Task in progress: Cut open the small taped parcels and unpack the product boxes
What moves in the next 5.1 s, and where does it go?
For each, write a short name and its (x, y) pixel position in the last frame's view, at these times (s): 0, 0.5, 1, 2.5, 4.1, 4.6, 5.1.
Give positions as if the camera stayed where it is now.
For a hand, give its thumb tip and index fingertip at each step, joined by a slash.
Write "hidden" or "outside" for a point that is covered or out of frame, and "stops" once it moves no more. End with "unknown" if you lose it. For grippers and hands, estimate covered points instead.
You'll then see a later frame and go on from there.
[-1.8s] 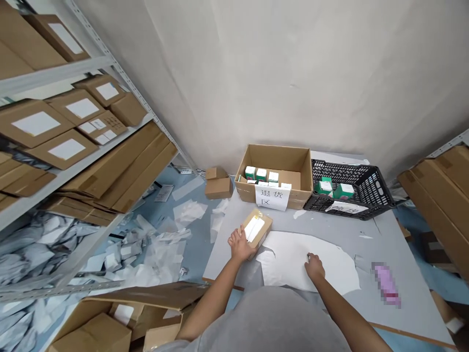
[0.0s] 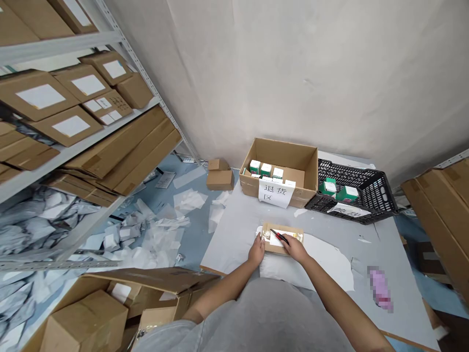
red and black utility knife: (281, 238) (274, 238) (275, 238) (275, 237) (279, 238) (301, 236) (310, 243)
right hand: (281, 240)/(278, 238) (274, 239)/(272, 238) (277, 239)/(275, 239) (275, 238)/(274, 237) (282, 240)/(278, 239) (300, 237)/(300, 235) (304, 231)/(303, 234)

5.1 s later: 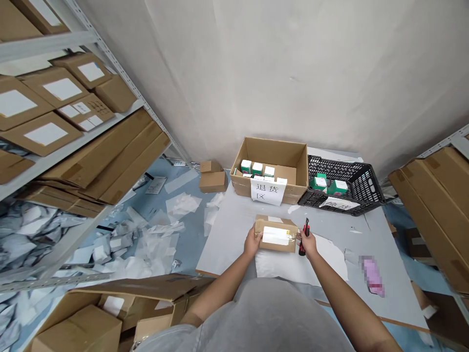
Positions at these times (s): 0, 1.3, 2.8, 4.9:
small taped cardboard parcel with white label: (276, 235) (275, 245) (283, 245) (277, 244)
red and black utility knife: (304, 238) (300, 267) (301, 270) hidden
left hand: (261, 232)/(257, 223) (261, 240)/(259, 234) (281, 236)/(270, 222) (270, 241)/(268, 233)
right hand: (297, 226)/(297, 230) (293, 237)/(288, 239) (293, 228)/(287, 230) (288, 241)/(286, 236)

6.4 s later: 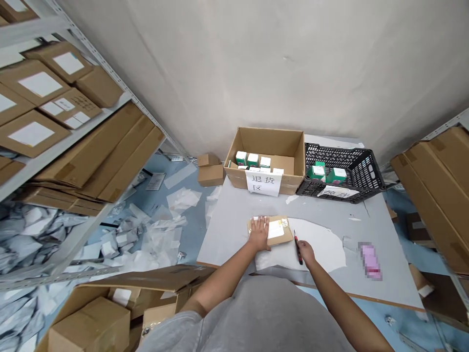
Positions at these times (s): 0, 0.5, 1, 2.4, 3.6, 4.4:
red and black utility knife: hidden (297, 245) (301, 230) (280, 231) (277, 230) (305, 234)
left hand: (271, 251)/(268, 217) (267, 245)/(262, 216) (255, 232)/(251, 222) (255, 230)/(253, 221) stops

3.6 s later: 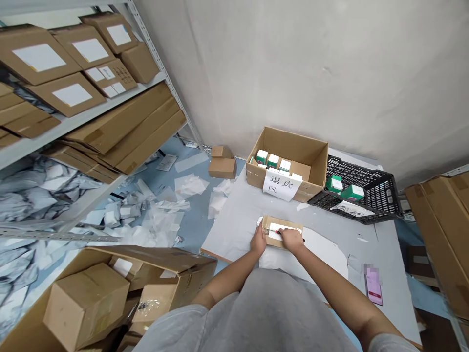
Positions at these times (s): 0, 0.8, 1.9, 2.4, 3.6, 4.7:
red and black utility knife: (286, 234) (314, 244) (303, 241) (302, 240) (301, 241) (311, 249)
left hand: (263, 228)/(262, 220) (265, 227)/(262, 220) (286, 234)/(288, 222) (284, 234)/(287, 221) (279, 233)/(287, 221) (289, 234)/(294, 225)
right hand: (283, 235)/(280, 233) (308, 242)/(306, 243) (292, 238)/(301, 238) (291, 236)/(301, 236) (291, 236)/(300, 237) (306, 246)/(304, 244)

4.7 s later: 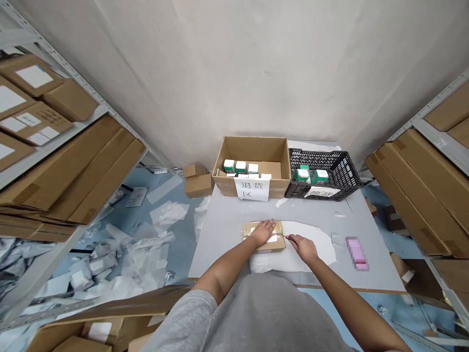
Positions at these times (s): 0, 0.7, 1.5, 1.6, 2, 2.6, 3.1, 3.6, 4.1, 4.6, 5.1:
left hand: (274, 233)/(276, 223) (274, 233)/(276, 223) (276, 235)/(276, 224) (276, 235)/(277, 224) (275, 235)/(277, 225) (280, 241)/(278, 223) (279, 237)/(280, 224) (274, 238)/(280, 225) (273, 241)/(279, 226) (275, 240)/(279, 227) (277, 241)/(279, 227)

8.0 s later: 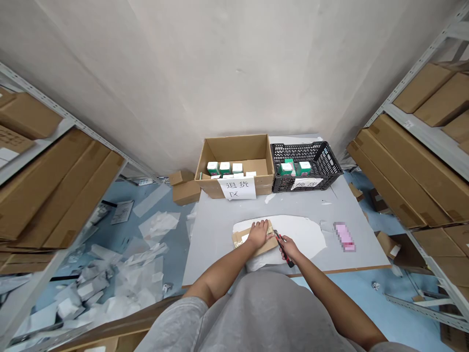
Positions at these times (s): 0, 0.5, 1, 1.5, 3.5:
red and black utility knife: (284, 249) (282, 241) (283, 242) (283, 240) (275, 228)
left hand: (272, 235)/(268, 220) (271, 233)/(269, 222) (266, 239)/(265, 223) (261, 232)/(262, 225) (264, 262)/(250, 229)
right hand: (276, 237)/(278, 241) (270, 237)/(278, 236) (272, 238)/(280, 237) (271, 237)/(278, 234) (267, 229)/(267, 221)

